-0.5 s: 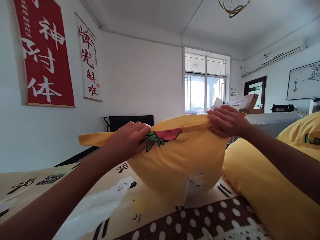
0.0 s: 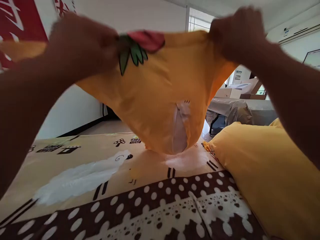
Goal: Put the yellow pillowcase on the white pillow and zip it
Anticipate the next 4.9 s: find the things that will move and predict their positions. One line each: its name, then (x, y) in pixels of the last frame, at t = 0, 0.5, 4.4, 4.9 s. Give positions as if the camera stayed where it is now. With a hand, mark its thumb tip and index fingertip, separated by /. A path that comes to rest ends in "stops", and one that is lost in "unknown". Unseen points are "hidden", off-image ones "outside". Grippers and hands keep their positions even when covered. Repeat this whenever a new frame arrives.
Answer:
yellow pillowcase: (153, 90) (148, 125) (128, 160) (123, 131)
white pillow: (179, 133) (165, 148) (134, 189) (139, 160)
left hand: (105, 42)/(99, 73) (130, 88)/(126, 94) unknown
right hand: outside/(212, 45) (187, 84)/(192, 92) (177, 136)/(178, 134) (204, 98)/(204, 103)

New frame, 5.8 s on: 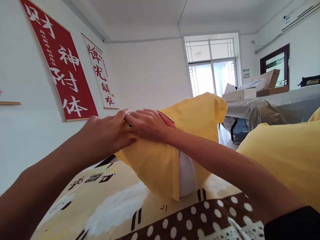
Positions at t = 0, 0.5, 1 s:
yellow pillowcase: (167, 157) (153, 153) (157, 132)
white pillow: (187, 175) (169, 171) (176, 148)
left hand: (135, 138)/(132, 112) (118, 128)/(116, 129) (123, 106)/(117, 110)
right hand: (132, 121)/(130, 124) (194, 117)/(189, 107) (194, 89)/(189, 89)

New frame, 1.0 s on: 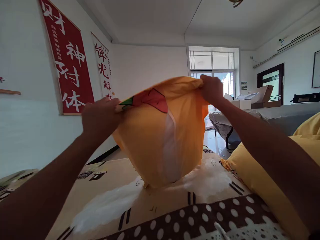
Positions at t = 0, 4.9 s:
yellow pillowcase: (155, 133) (144, 181)
left hand: (127, 108)/(120, 110) (102, 180)/(92, 189)
right hand: (191, 99)/(187, 98) (188, 152)/(194, 157)

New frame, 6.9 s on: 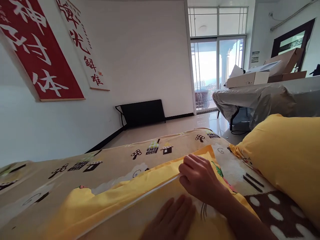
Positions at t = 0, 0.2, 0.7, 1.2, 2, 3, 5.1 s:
yellow pillowcase: (140, 203) (144, 201) (148, 203) (156, 185) (152, 184) (163, 217) (183, 223)
white pillow: (135, 219) (137, 215) (136, 210) (156, 210) (139, 218) (146, 196) (133, 228)
left hand: (190, 235)/(194, 209) (201, 215)/(197, 201) (199, 185)/(198, 190) (211, 187)/(211, 183) (211, 175)/(207, 174) (119, 186)/(125, 183) (210, 165)/(209, 169)
right hand: (186, 170)/(186, 176) (193, 164)/(187, 165) (199, 153)/(195, 156) (208, 165)/(199, 162) (206, 161)/(201, 155) (208, 156)/(202, 152) (214, 154)/(207, 150)

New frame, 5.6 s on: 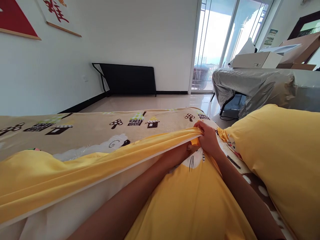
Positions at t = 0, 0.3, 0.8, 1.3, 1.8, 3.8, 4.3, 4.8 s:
yellow pillowcase: (158, 197) (157, 197) (157, 197) (159, 199) (159, 199) (157, 204) (162, 206) (157, 202)
right hand: (200, 137)/(194, 131) (200, 136)/(193, 130) (199, 136)/(193, 130) (201, 137)/(193, 133) (197, 139)/(191, 137) (192, 139)/(188, 137) (195, 141)/(195, 142) (199, 129)/(197, 136)

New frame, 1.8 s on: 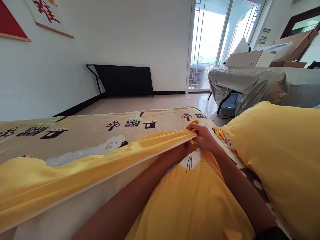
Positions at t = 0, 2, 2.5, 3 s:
yellow pillowcase: (158, 197) (155, 202) (160, 204) (155, 200)
right hand: (193, 138)/(187, 135) (188, 138)/(185, 136) (191, 140)/(191, 140) (195, 127)/(193, 135)

